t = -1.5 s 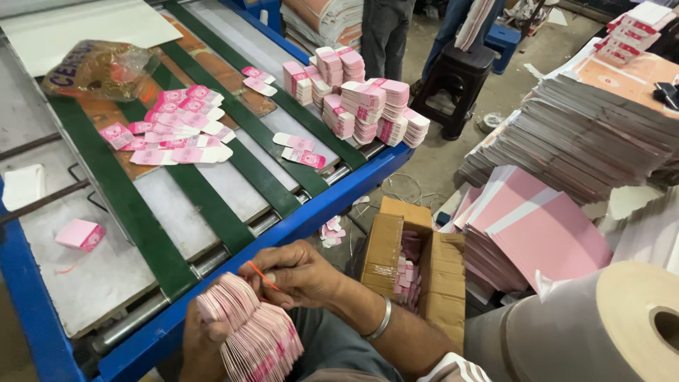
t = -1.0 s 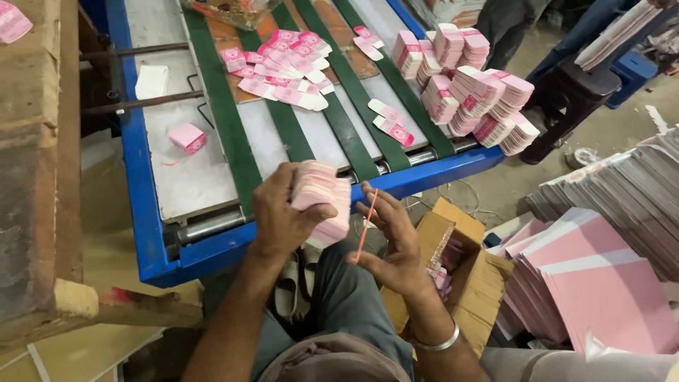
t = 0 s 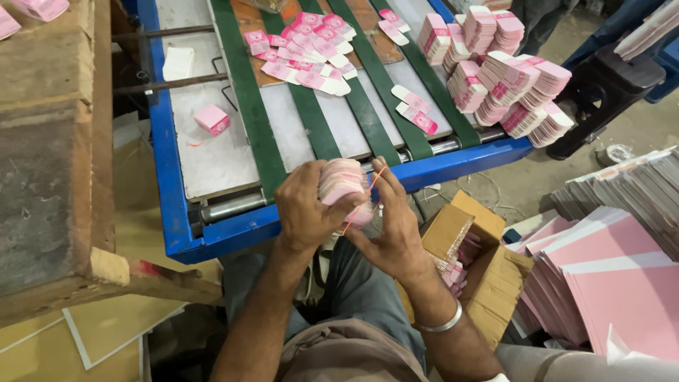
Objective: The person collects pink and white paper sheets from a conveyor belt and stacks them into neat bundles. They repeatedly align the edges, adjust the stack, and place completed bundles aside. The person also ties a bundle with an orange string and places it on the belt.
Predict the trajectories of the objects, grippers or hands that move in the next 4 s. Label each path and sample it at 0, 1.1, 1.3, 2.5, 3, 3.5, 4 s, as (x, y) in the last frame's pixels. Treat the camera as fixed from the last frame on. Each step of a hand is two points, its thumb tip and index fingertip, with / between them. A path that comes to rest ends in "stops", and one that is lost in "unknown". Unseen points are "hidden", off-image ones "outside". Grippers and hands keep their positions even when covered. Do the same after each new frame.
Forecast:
bundle of pink and white flat cartons: (346, 191) (349, 189) (344, 185) (304, 192) (287, 230) (304, 227) (314, 205)
orange rubber band: (366, 193) hidden hidden (380, 203) (361, 214) (371, 250) (351, 255)
left hand: (367, 196)/(332, 167) (369, 224)/(339, 164) (363, 208)/(338, 161) (254, 170)/(285, 146) (240, 222)/(299, 185) (273, 221)/(297, 176) (289, 194)/(292, 164)
right hand: (344, 230)/(374, 172) (348, 222)/(362, 166) (350, 215)/(368, 143) (413, 204)/(406, 212) (401, 209)/(389, 185) (375, 305)/(354, 210) (322, 292)/(360, 203)

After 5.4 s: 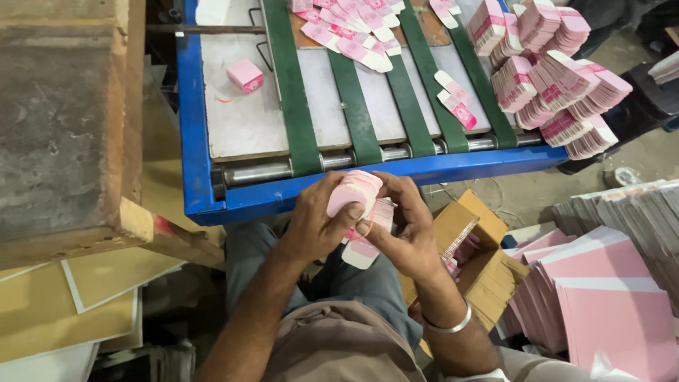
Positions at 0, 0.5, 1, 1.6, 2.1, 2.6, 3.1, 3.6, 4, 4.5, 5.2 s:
bundle of pink and white flat cartons: (361, 212) (357, 201) (351, 200) (356, 106) (389, 94) (390, 85) (374, 93) (380, 97) (382, 105) (386, 101) (383, 91)
left hand: (366, 208)/(355, 181) (360, 202)/(349, 168) (337, 204)/(337, 169) (351, 146)/(326, 69) (368, 138)/(354, 77) (377, 157)/(358, 78) (370, 147)/(356, 81) (366, 134)/(352, 79) (367, 145)/(353, 83) (360, 139)/(352, 89) (370, 134)/(352, 68)
right hand: (359, 228)/(373, 176) (356, 230)/(377, 176) (345, 229)/(364, 178) (368, 132)/(365, 63) (409, 104)/(419, 65) (432, 79)/(420, 54) (385, 94)/(389, 89) (382, 100)/(387, 77) (403, 93)/(392, 82) (364, 117)/(392, 74) (378, 104)/(397, 71)

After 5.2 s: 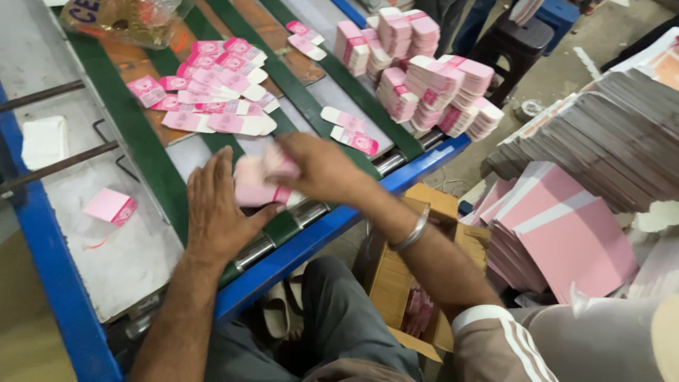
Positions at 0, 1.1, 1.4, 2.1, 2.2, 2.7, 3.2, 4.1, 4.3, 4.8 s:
bundle of pink and white flat cartons: (265, 178) (346, 72) stops
pink and white flat carton: (349, 131) (349, 131) (349, 131) (338, 116) (339, 121) (295, 118) (228, 146) (223, 150) (220, 149) (206, 143)
pink and white flat carton: hidden hidden hidden hidden hidden hidden (230, 57) (241, 56) stops
left hand: (279, 209)/(230, 151) (272, 189)/(237, 162) (273, 189)/(239, 167) (274, 190)/(241, 171) (271, 189)/(243, 171) (266, 189)/(248, 173) (251, 157)/(257, 159) (232, 164)/(230, 149) (229, 161)/(224, 148) (224, 158)/(207, 133)
right hand: (274, 177)/(281, 133) (339, 90)/(356, 44) (353, 90)/(355, 53) (359, 139)/(359, 131) (364, 130)/(362, 121) (330, 106)/(332, 111) (261, 187)/(251, 173) (251, 89)/(268, 57) (255, 89)/(270, 55) (270, 54)/(263, 44)

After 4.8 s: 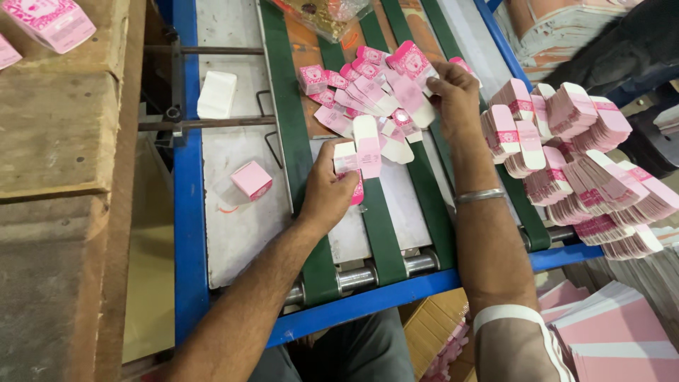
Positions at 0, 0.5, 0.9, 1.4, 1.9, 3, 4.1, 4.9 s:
pink and white flat carton: (358, 157) (350, 158) (350, 163) (346, 151) (337, 144) (342, 144) (345, 142) (351, 149)
pink and white flat carton: (413, 81) (378, 148) (351, 146) hidden hidden hidden hidden hidden
pink and white flat carton: hidden (405, 78) (405, 78) (407, 81) (411, 80) (424, 76) (376, 75) (388, 108)
left hand: (357, 171)/(352, 142) (341, 159)/(346, 136) (343, 157)/(348, 142) (339, 156)/(336, 145) (331, 153)/(330, 141) (334, 152)/(333, 142) (334, 151)/(334, 142) (336, 155)/(346, 143)
right hand: (429, 83)/(427, 71) (391, 130)/(380, 127) (350, 145)/(338, 128) (412, 81)/(429, 76) (423, 79)/(426, 73) (429, 66)/(428, 60) (386, 82)/(394, 76) (396, 94)/(384, 89)

